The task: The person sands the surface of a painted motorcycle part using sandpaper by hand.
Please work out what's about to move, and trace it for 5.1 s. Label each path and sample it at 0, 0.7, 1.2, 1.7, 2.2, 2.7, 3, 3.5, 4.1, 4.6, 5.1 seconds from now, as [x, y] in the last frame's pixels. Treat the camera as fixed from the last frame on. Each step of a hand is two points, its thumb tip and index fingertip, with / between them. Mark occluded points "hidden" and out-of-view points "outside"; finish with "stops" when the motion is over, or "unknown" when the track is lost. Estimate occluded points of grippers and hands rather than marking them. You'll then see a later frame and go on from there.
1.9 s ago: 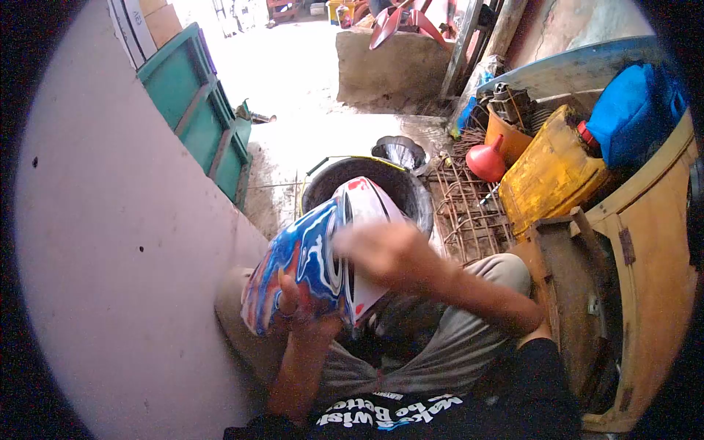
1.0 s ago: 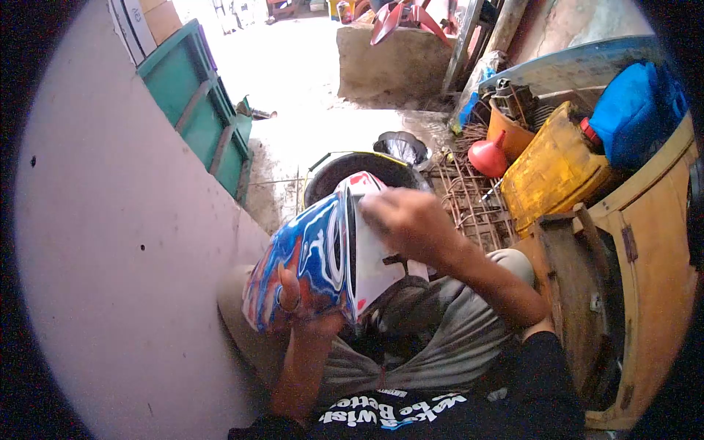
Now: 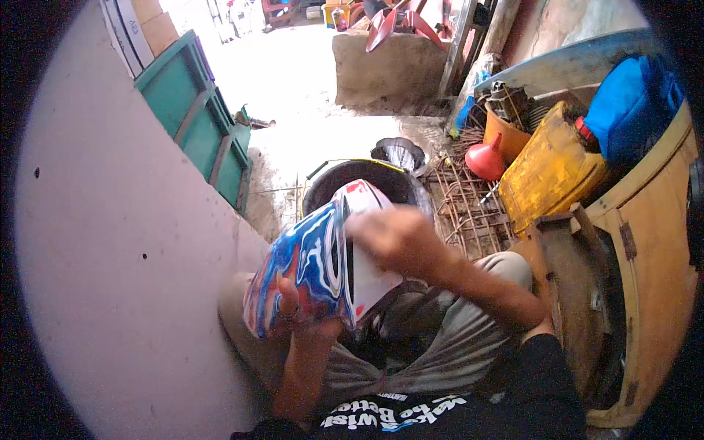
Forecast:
small piece of sandpaper: [349, 228] [316, 311] [361, 197] [314, 297] [353, 206] [334, 244] [329, 254] [331, 247] [330, 250] [338, 228] [307, 309]
left hand: [275, 290]/[329, 252] [274, 272]/[322, 245] [270, 289]/[328, 240] [269, 284]/[330, 253] unknown
right hand: [363, 250]/[353, 239] [346, 296]/[332, 285] [368, 231]/[360, 221] [350, 276]/[333, 267] [361, 235]/[353, 226] [362, 247]/[349, 236] [358, 252]/[343, 241] [355, 261]/[340, 248] [352, 268]/[338, 254] [355, 248]/[345, 235] [340, 291]/[321, 277]

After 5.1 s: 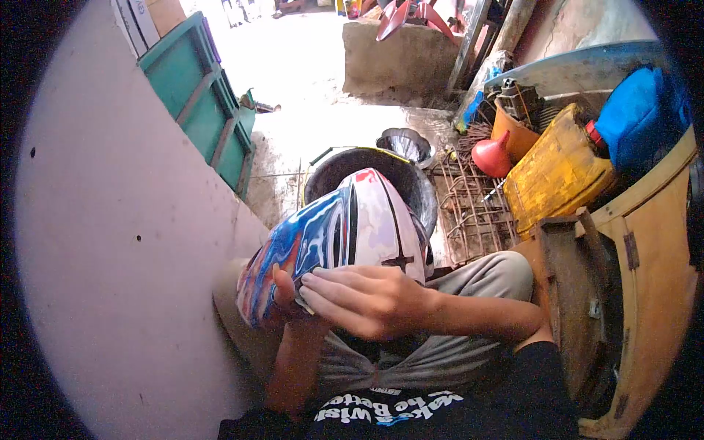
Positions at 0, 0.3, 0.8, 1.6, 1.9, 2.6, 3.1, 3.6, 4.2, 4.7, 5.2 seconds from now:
blue and white painted motorcycle fairing: [329, 244] [333, 242] [328, 256] [324, 247] [320, 245] [318, 249] [321, 245] [311, 245] [320, 249] stops
small piece of sandpaper: [305, 299] [307, 292] [331, 224] [344, 217] [336, 240] [340, 208] [311, 293] [316, 258] [328, 223] [337, 208] [313, 291]
left hand: [271, 278]/[332, 237] [266, 277]/[330, 219] [272, 290]/[334, 235] [267, 284]/[326, 231] [257, 272]/[313, 228] [260, 262]/[307, 221] [260, 265]/[314, 226] [260, 258]/[320, 222] [273, 263]/[320, 231] [265, 267]/[318, 238] [265, 266]/[318, 233]
right hand: [339, 282]/[320, 267] [341, 271]/[326, 257] [347, 248]/[329, 233] [360, 246]/[349, 232] [358, 254]/[347, 241] [354, 244]/[342, 233] [341, 278]/[328, 270] [338, 269]/[326, 259] [345, 244]/[332, 231] [348, 238]/[336, 223] [342, 282]/[328, 270]

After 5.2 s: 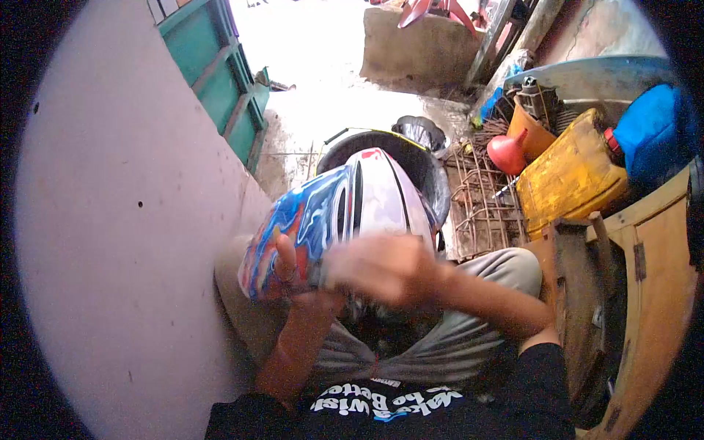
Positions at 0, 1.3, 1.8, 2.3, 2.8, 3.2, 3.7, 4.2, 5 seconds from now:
blue and white painted motorcycle fairing: [331, 222] [330, 227] [326, 226] [336, 228] [341, 228] [339, 227] [340, 227] [343, 222] [345, 232]
small piece of sandpaper: [322, 271] [359, 192] [337, 239] [344, 228] [365, 180] [360, 193] [348, 209] [320, 269] [362, 189]
left hand: [273, 241]/[331, 211] [273, 236]/[338, 204] [271, 245]/[338, 201] [287, 264]/[348, 220] [271, 256]/[347, 207] [276, 249]/[338, 201] [272, 249]/[347, 202] [288, 240]/[343, 227] [289, 264]/[350, 211]
right hand: [354, 264]/[340, 250] [369, 227]/[361, 217] [365, 239]/[350, 233] [370, 236]/[359, 228] [376, 214]/[367, 203] [368, 221]/[358, 209] [371, 222]/[360, 211] [360, 251]/[345, 240] [371, 218]/[358, 204]

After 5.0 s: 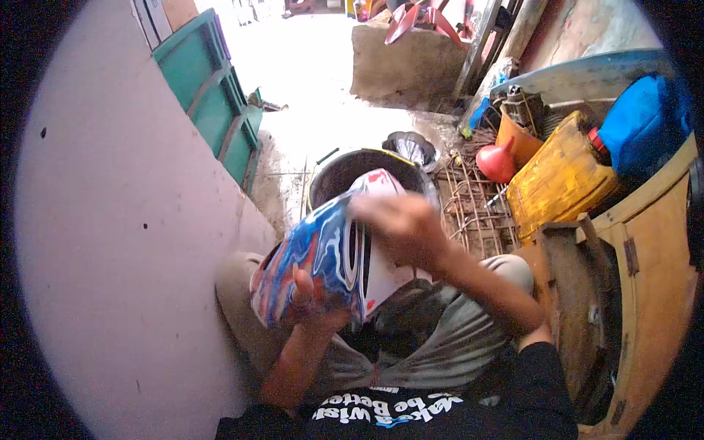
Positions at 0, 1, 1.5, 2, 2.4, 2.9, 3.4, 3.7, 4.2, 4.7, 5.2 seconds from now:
blue and white painted motorcycle fairing: [337, 249] [333, 240] [326, 245] [323, 247] [323, 246] [327, 246] [326, 226] [330, 230] [327, 244] stops
small piece of sandpaper: [351, 208] [315, 285] [340, 224] [340, 230] [339, 246] [354, 207] [301, 251] [300, 267] [312, 207] [342, 229] [363, 196]
left hand: [285, 280]/[341, 229] [290, 273]/[350, 246] [282, 262]/[332, 232] [261, 270]/[321, 222] [273, 263]/[325, 220] [263, 260]/[326, 222] [277, 256]/[328, 223] [278, 260]/[328, 231] [269, 263]/[322, 232] [268, 252]/[323, 217] [263, 257]/[315, 224]
right hand: [360, 235]/[347, 222] [343, 283]/[328, 273] [358, 237]/[346, 227] [353, 244]/[345, 234] [351, 269]/[344, 263] [369, 223]/[362, 216] [334, 252]/[319, 244] [329, 249]/[311, 241] [331, 224]/[315, 213] [363, 243]/[351, 231] [373, 210]/[368, 202]

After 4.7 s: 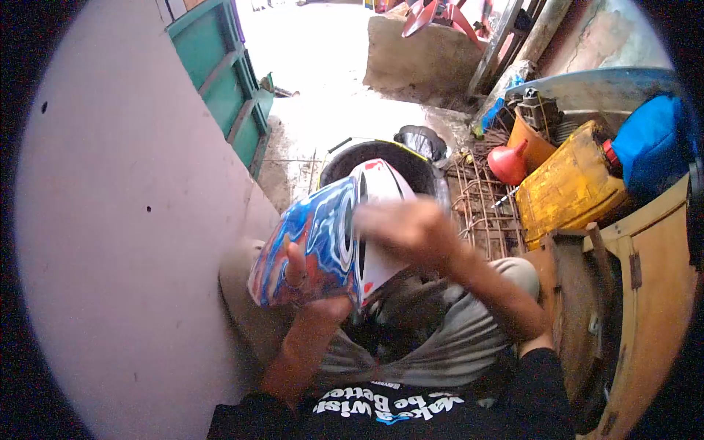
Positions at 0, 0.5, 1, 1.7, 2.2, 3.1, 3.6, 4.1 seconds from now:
blue and white painted motorcycle fairing: [338, 235] [341, 236] [343, 229] [345, 234] [321, 226] [328, 202] [328, 205] [331, 215]
small piece of sandpaper: [356, 221] [379, 188] [327, 277] [406, 175] [385, 188] [297, 241] [304, 187] [341, 185]
left hand: [280, 241]/[337, 207] [274, 246]/[328, 214] [256, 258]/[323, 215] [276, 249]/[335, 211] [254, 267]/[302, 217] [248, 205]/[316, 179] [255, 171]/[335, 153] [242, 207]/[326, 172]
right hand: [377, 236]/[365, 223] [389, 203]/[384, 195] [358, 290]/[342, 278] [399, 175]/[406, 175] [388, 203]/[389, 201] [334, 267]/[302, 243] [334, 203]/[309, 183] [359, 201]/[340, 182]

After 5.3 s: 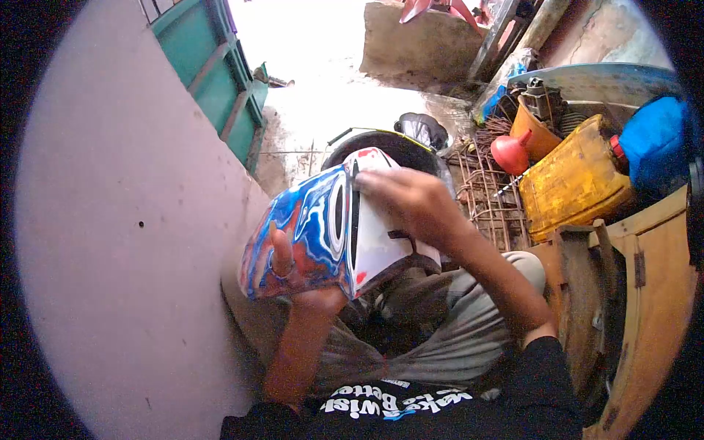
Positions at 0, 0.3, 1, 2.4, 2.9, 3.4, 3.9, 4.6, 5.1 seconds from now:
blue and white painted motorcycle fairing: [333, 224] [335, 227] [342, 230] [346, 217] [347, 228] [345, 224] [349, 217] [352, 218] [351, 228]
small piece of sandpaper: [356, 180] [361, 179] [349, 187] [348, 257] [356, 235] [356, 223] [337, 269] [339, 276] [368, 221]
left hand: [273, 238]/[313, 206] [256, 241]/[322, 197] [260, 263]/[316, 200] [277, 220]/[342, 182] [283, 230]/[345, 189] [267, 226]/[344, 187] [278, 230]/[352, 193] [286, 235]/[353, 199] [283, 232]/[358, 198]
right hand: [375, 219]/[354, 201] [375, 211]/[361, 195] [365, 210]/[347, 194] [376, 253]/[357, 242] [379, 247]/[363, 235] [380, 238]/[366, 222] [370, 266]/[354, 255] [377, 266]/[359, 256] [386, 241]/[374, 229]

